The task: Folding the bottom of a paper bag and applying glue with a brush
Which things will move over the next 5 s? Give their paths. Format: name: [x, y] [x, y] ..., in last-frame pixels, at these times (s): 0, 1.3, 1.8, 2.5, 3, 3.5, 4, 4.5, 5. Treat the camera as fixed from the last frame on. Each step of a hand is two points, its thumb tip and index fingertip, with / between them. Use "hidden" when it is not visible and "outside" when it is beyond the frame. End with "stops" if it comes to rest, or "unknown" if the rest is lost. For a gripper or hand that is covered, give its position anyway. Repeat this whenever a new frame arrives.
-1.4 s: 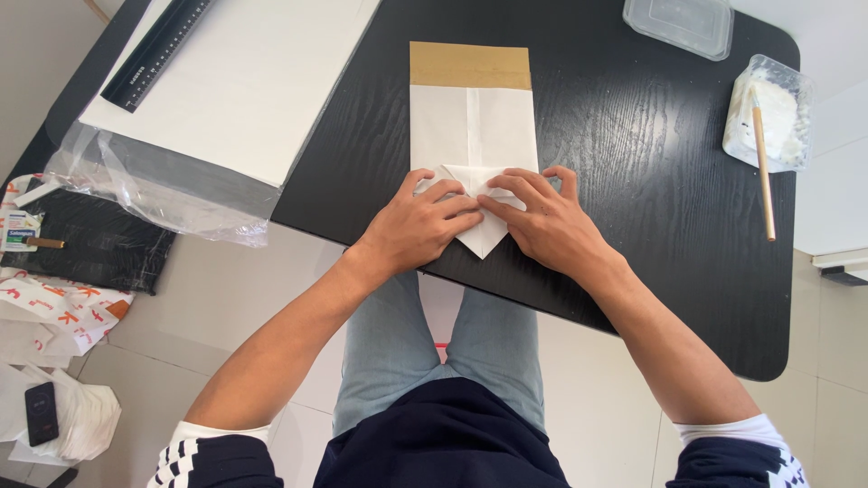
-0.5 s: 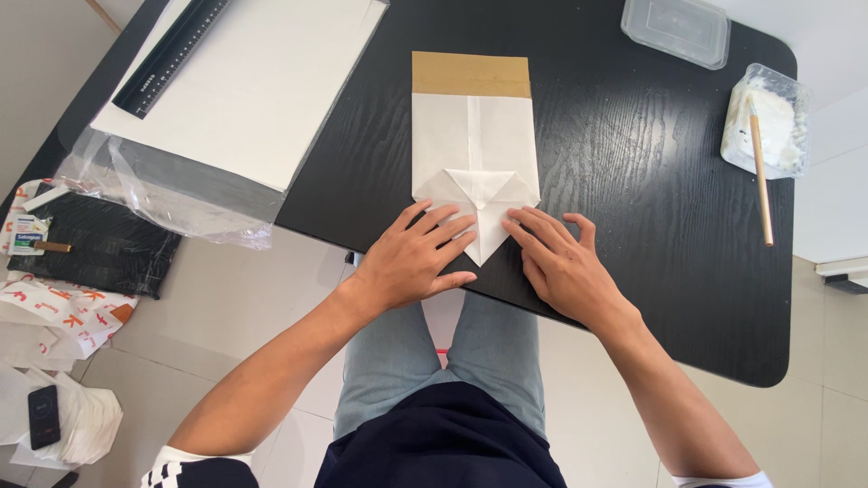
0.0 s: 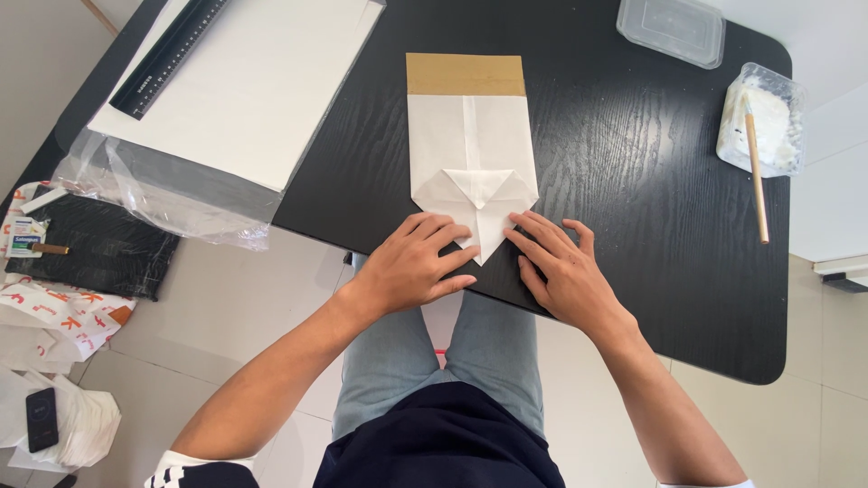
white paper bag with brown top band: [471, 149] [473, 153] [474, 151] [472, 178] [472, 186] stops
left hand: [476, 282]/[474, 250] [467, 283]/[475, 271] [467, 287]/[450, 233] [464, 287]/[465, 272] [473, 289]/[476, 282] [456, 279]/[455, 276] [448, 276]/[445, 275] [462, 279]/[459, 277] [492, 282]/[494, 279]
right hand: [521, 257]/[505, 234] [485, 300]/[473, 263] [486, 298]/[470, 267] [489, 298]/[478, 277] [492, 287]/[488, 280] [499, 280]/[495, 277] stops

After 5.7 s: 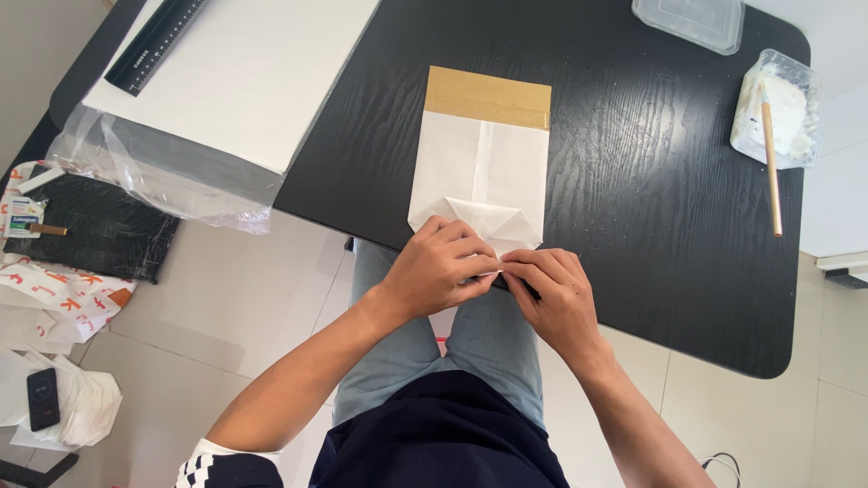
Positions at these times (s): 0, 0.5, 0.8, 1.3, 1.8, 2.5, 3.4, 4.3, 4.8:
left hand: [495, 269]/[494, 269] [459, 267]/[459, 258] [453, 268]/[449, 268] [465, 268]/[459, 266] [451, 247]/[438, 252] [454, 250]/[441, 248] [469, 253]/[452, 244] [472, 252]/[459, 245] [471, 232]/[472, 212]
right hand: [507, 269]/[503, 271] [508, 269]/[503, 269] [507, 268]/[502, 268] [507, 268]/[504, 269] [505, 262]/[507, 262] [506, 256]/[511, 257] [502, 250]/[509, 252] [499, 257]/[505, 254] [505, 250]/[511, 252]

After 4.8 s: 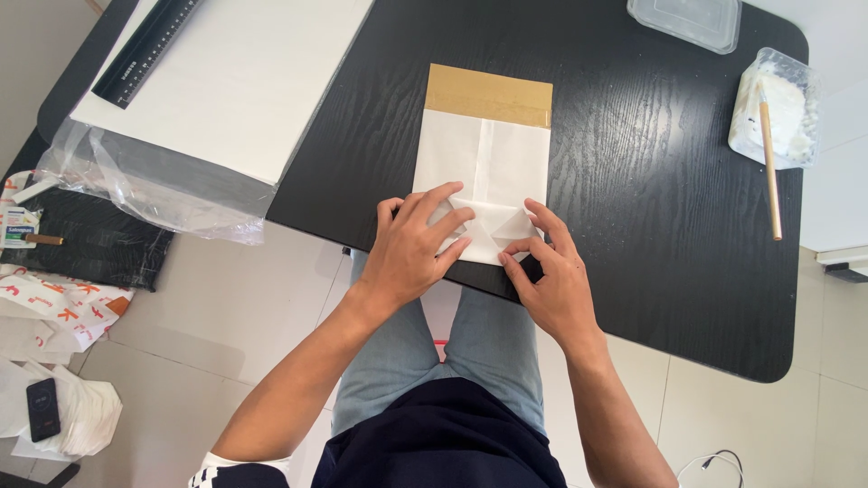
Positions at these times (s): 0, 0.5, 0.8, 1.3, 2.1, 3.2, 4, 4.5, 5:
white paper bag with brown top band: [484, 164] [484, 164] [482, 164] [486, 164] [485, 163] [487, 136] [494, 105] stops
wooden-handled glue brush: [769, 159] [769, 159] [769, 159] [769, 159] [769, 159] [769, 159] [769, 159] [795, 140] outside
left hand: [468, 239]/[469, 218] [501, 310]/[503, 270] [510, 326]/[507, 277] [491, 322]/[476, 266] [444, 268]/[439, 246] [460, 229]/[473, 214] [469, 201]/[475, 196] stops
right hand: [503, 256]/[509, 258] [504, 254]/[511, 255] [505, 252]/[512, 253] [505, 251]/[513, 253] [508, 249]/[512, 246] [609, 423]/outside [699, 224]/[751, 206] [785, 145]/[809, 135] outside

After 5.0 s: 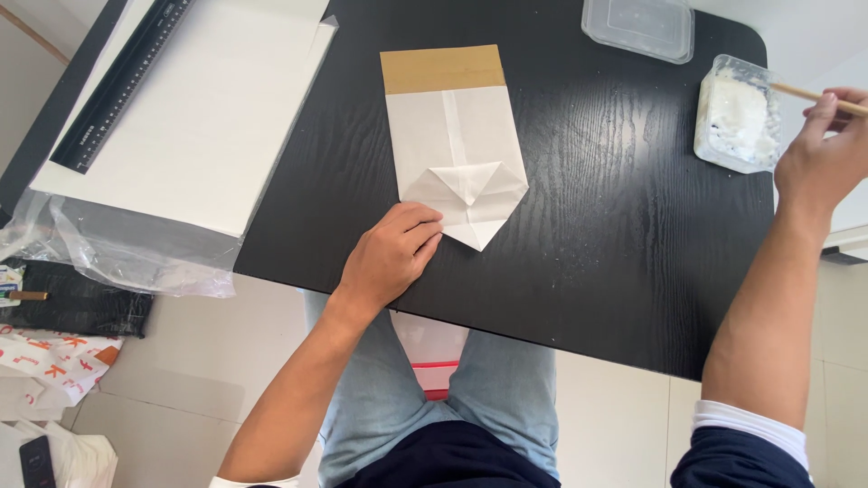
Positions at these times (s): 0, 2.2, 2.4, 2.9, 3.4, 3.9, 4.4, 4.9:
wooden-handled glue brush: [822, 99] hidden hidden hidden [792, 92] [674, 217] [648, 250] [641, 257]

